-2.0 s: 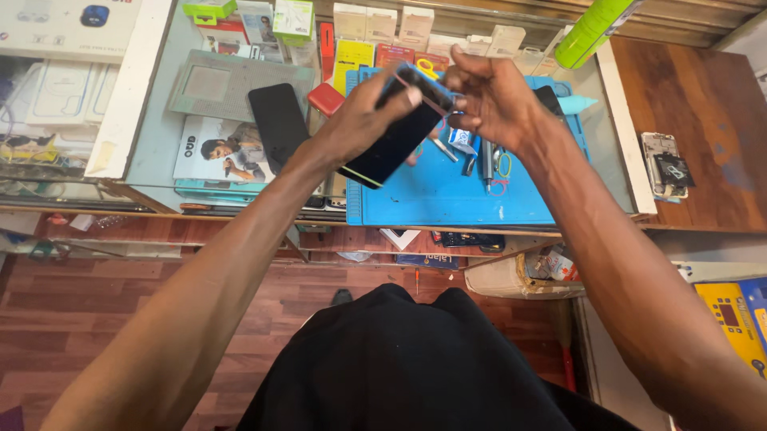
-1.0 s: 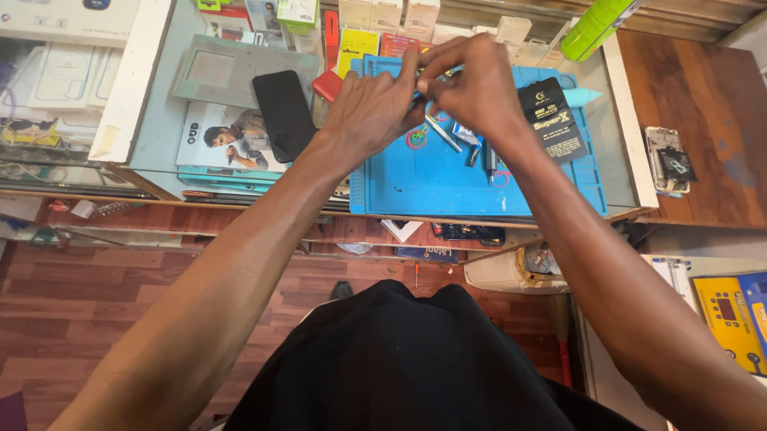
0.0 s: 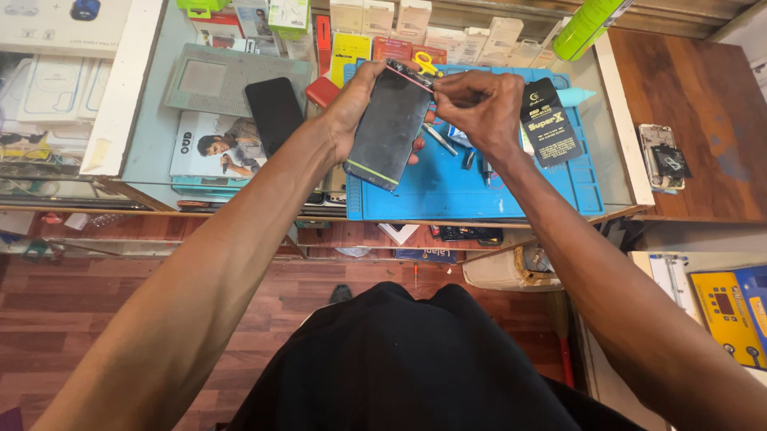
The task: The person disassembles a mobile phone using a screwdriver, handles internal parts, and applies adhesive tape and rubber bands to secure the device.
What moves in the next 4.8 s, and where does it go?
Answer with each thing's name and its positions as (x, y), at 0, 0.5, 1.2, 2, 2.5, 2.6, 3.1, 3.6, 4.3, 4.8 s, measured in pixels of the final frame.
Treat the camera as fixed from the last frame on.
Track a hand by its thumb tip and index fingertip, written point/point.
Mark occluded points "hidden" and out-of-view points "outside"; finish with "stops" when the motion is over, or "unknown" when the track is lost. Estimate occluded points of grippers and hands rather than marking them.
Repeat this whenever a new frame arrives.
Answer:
blue-edged smartphone: (389, 125) (352, 109) (367, 108) (384, 112) (385, 98) (399, 129) (378, 100) (375, 79) (382, 127) (392, 100)
pink rubber band: (410, 78) (343, 72) (370, 63) (422, 72) (430, 54) (456, 102) (406, 58) (381, 20) (394, 40) (402, 52)
pink rubber band: hidden hidden (409, 112) (416, 64) (413, 92) (420, 109) (392, 78) (398, 61) (398, 71) (399, 78)
left hand: (388, 59)/(431, 94) (352, 93)/(363, 87) (375, 75)/(398, 99) (418, 100)/(412, 102) (419, 76)/(424, 105) (440, 118)/(435, 140) (402, 113)/(405, 104) (383, 41)/(399, 68) (409, 127)/(400, 123) (372, 63)/(418, 80)
right hand: (440, 96)/(440, 86) (432, 122)/(424, 116) (419, 110)/(418, 108) (441, 60)/(415, 71) (444, 104)/(446, 120) (438, 77)/(434, 90) (430, 77)/(410, 105) (528, 26)/(481, 97) (410, 79)/(410, 104) (428, 96)/(429, 83)

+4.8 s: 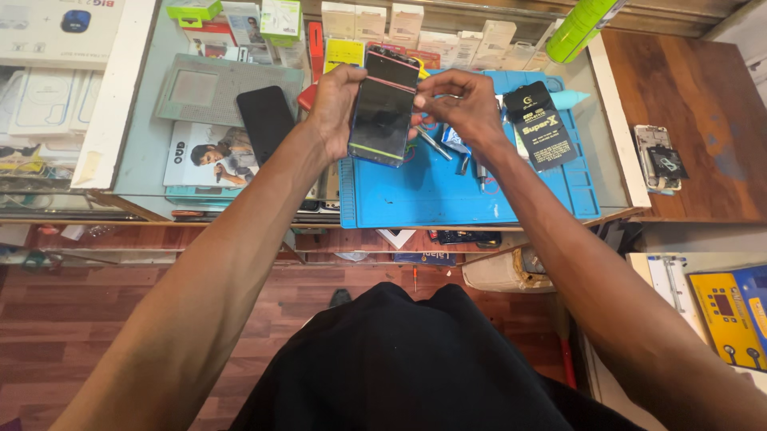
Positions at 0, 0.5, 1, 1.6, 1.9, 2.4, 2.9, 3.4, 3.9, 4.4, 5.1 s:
blue-edged smartphone: (385, 105) (384, 104) (388, 122) (326, 123) (333, 131) (341, 126) (355, 126) (370, 112) (350, 115) (369, 114) (351, 102)
pink rubber band: (393, 59) (379, 58) (349, 138) (325, 166) (333, 173) (342, 166) (355, 168) (367, 158) (338, 165) (351, 161) (333, 157)
pink rubber band: (391, 84) (383, 84) (377, 126) (327, 141) (335, 148) (342, 141) (357, 142) (371, 132) (348, 136) (366, 138) (340, 127)
green rubber band: hidden hidden hidden hidden hidden hidden (410, 133) (404, 104) (486, 67) (386, 99) (384, 79)
left hand: (363, 70)/(410, 85) (356, 76)/(394, 81) (344, 52)/(402, 117) (324, 93)/(346, 103) (331, 102)/(355, 118) (332, 91)/(368, 116) (360, 101)/(383, 123) (385, 96)/(398, 104) (352, 93)/(374, 109) (384, 103)/(378, 104) (339, 68)/(370, 88)
right hand: (421, 101)/(421, 88) (416, 98)/(414, 92) (407, 94)/(392, 83) (412, 138)/(407, 130) (412, 140)/(412, 137) (419, 135)/(413, 127) (421, 135)/(415, 131) (414, 101)/(406, 91) (492, 45)/(470, 52) (425, 112)/(409, 123) (442, 88)/(431, 106)

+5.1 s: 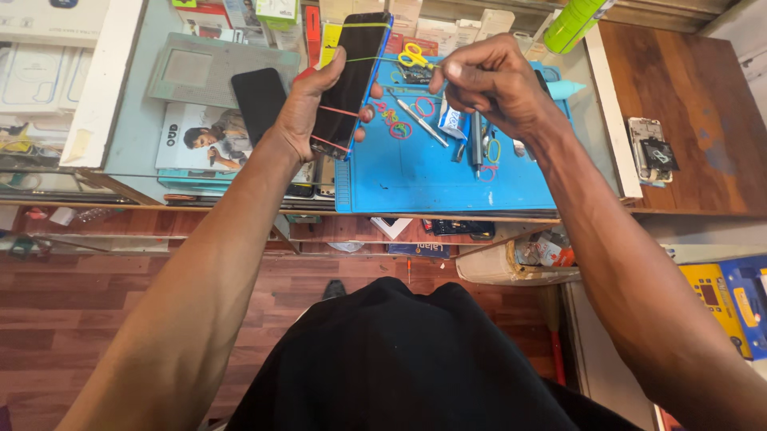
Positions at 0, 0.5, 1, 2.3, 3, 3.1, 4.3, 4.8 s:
blue-edged smartphone: (351, 85) (386, 88) (398, 156) (365, 84) (369, 90) (373, 83) (379, 96) (365, 92)
pink rubber band: (331, 142) (342, 151) (343, 165) (344, 139) (352, 145) (362, 143) (401, 155) (384, 151)
pink rubber band: (339, 111) (363, 121) (375, 166) (354, 108) (361, 114) (367, 110) (389, 127) (374, 122)
green rubber band: (387, 60) (406, 72) (422, 144) (375, 58) (377, 67) (379, 62) (379, 81) (362, 76)
left hand: (339, 48)/(371, 70) (385, 54)/(413, 97) (428, 167)/(413, 172) (352, 58)/(387, 71) (357, 65)/(394, 76) (353, 63)/(393, 71) (357, 58)/(384, 61) (346, 53)/(370, 57)
right hand: (448, 71)/(435, 91) (418, 94)/(426, 120) (438, 95)/(421, 118) (395, 73)/(399, 61) (400, 74)/(402, 67) (400, 69)/(405, 54) (399, 64)/(398, 62) (396, 81)/(395, 65)

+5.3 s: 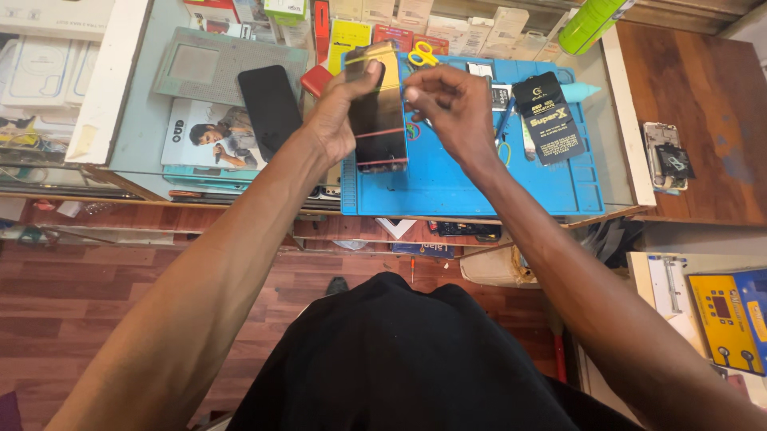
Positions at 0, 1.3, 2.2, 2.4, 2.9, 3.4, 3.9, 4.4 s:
blue-edged smartphone: (378, 107) (363, 127) (366, 100) (362, 101) (346, 108) (367, 107) (378, 115) (371, 107)
pink rubber band: (382, 162) (360, 163) (367, 143) (363, 140) (349, 146) (364, 145) (371, 149) (356, 147)
pink rubber band: (380, 133) (365, 142) (373, 120) (370, 119) (352, 125) (370, 124) (378, 129) (372, 127)
green rubber band: (382, 91) (366, 110) hidden hidden hidden hidden hidden hidden
yellow rubber band: hidden hidden hidden hidden (405, 100) (406, 80) (405, 92) (404, 97)
left hand: (377, 64)/(388, 67) (382, 103)/(385, 94) (388, 85)/(384, 86) (383, 86)/(377, 89) (362, 88)/(365, 77) (392, 83)/(397, 82) (404, 90)/(413, 96) (400, 99)/(396, 102)
right hand: (410, 93)/(412, 84) (412, 103)/(409, 96) (411, 93)/(406, 91) (423, 54)/(406, 56) (402, 112)/(410, 98) (394, 92)/(397, 82) (409, 101)/(405, 86) (411, 98)/(402, 90)

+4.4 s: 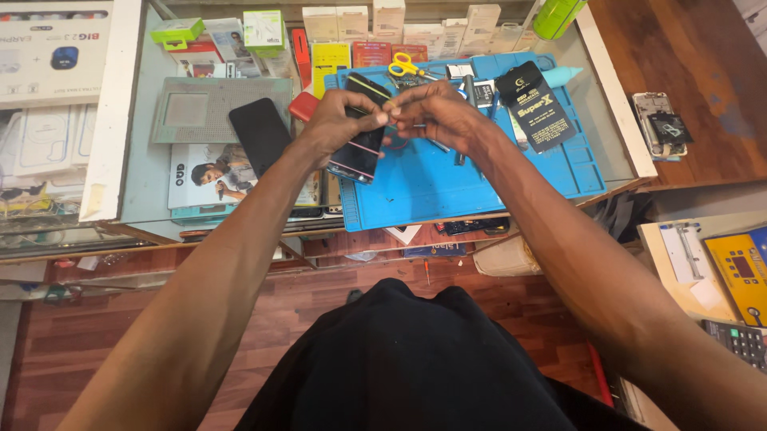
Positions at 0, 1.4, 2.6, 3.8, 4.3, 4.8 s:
blue-edged smartphone: (360, 129) (370, 112) (340, 49) (344, 125) (356, 115) (344, 112)
pink rubber band: (351, 169) (362, 163) (366, 96) (338, 83) (353, 70) (337, 68)
pink rubber band: (363, 147) (370, 137) (357, 62) hidden (357, 97) hidden
green rubber band: hidden (370, 97) (321, 26) (351, 141) (364, 132) (355, 127)
yellow rubber band: (389, 115) (392, 79) (361, 40) (336, 149) (344, 139) (336, 139)
yellow rubber band: hidden hidden hidden (375, 101) (388, 92) (389, 72)
left hand: (386, 118)/(383, 120) (374, 85)/(354, 51) outside (372, 106)/(369, 109) (386, 95)/(383, 96) (366, 96)/(362, 99)
right hand: (397, 115)/(387, 108) (380, 65)/(390, 82) (374, 67)/(365, 49) (378, 108)/(374, 107) (393, 94)/(386, 91) (423, 57)/(409, 64)

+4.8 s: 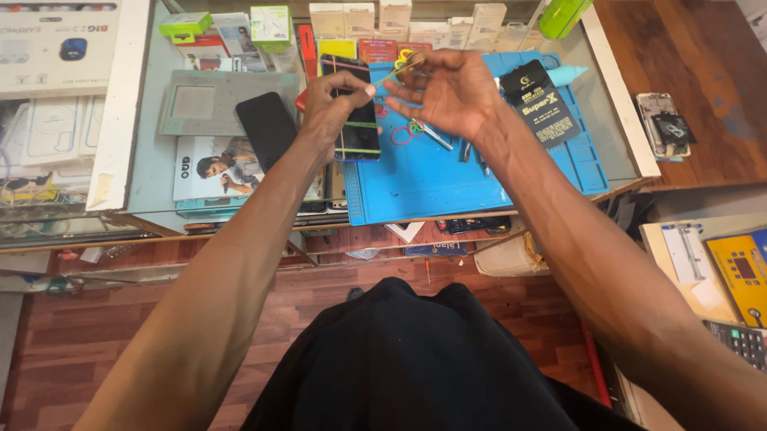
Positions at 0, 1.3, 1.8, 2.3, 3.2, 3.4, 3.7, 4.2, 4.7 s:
blue-edged smartphone: (351, 109) (347, 117) (359, 120) (369, 117) (380, 106) (374, 95) (360, 90) (369, 93) (382, 116)
pink rubber band: (345, 65) (341, 71) (356, 76) (370, 73) (384, 64) (371, 52) (356, 46) (366, 49) (386, 67)
green rubber band: (361, 125) (355, 133) (366, 136) (376, 137) (382, 125) (385, 114) (383, 113) (380, 113) (382, 136)
yellow rubber band: (342, 136) (341, 146) (351, 147) (358, 148) (363, 134) (362, 56) (347, 47) (360, 131) (367, 118)
yellow rubber band: (397, 71) (429, 98) (425, 102) (411, 95) (410, 92) (400, 79) (392, 88) (409, 52) (421, 83)
left hand: (373, 94)/(369, 97) (369, 93)/(373, 89) (379, 101)/(383, 98) (399, 108)/(394, 95) (401, 95)/(398, 93) (389, 83)/(381, 88) (379, 81)/(371, 83) (387, 81)/(380, 83) (385, 81)/(384, 68)
right hand: (431, 57)/(417, 63) (435, 99)/(431, 95) (430, 116)/(427, 103) (411, 101)/(411, 90) (410, 91)/(394, 84) (404, 88)/(394, 75) (401, 101)/(403, 106) (433, 38)/(405, 25) (417, 73)/(415, 75)

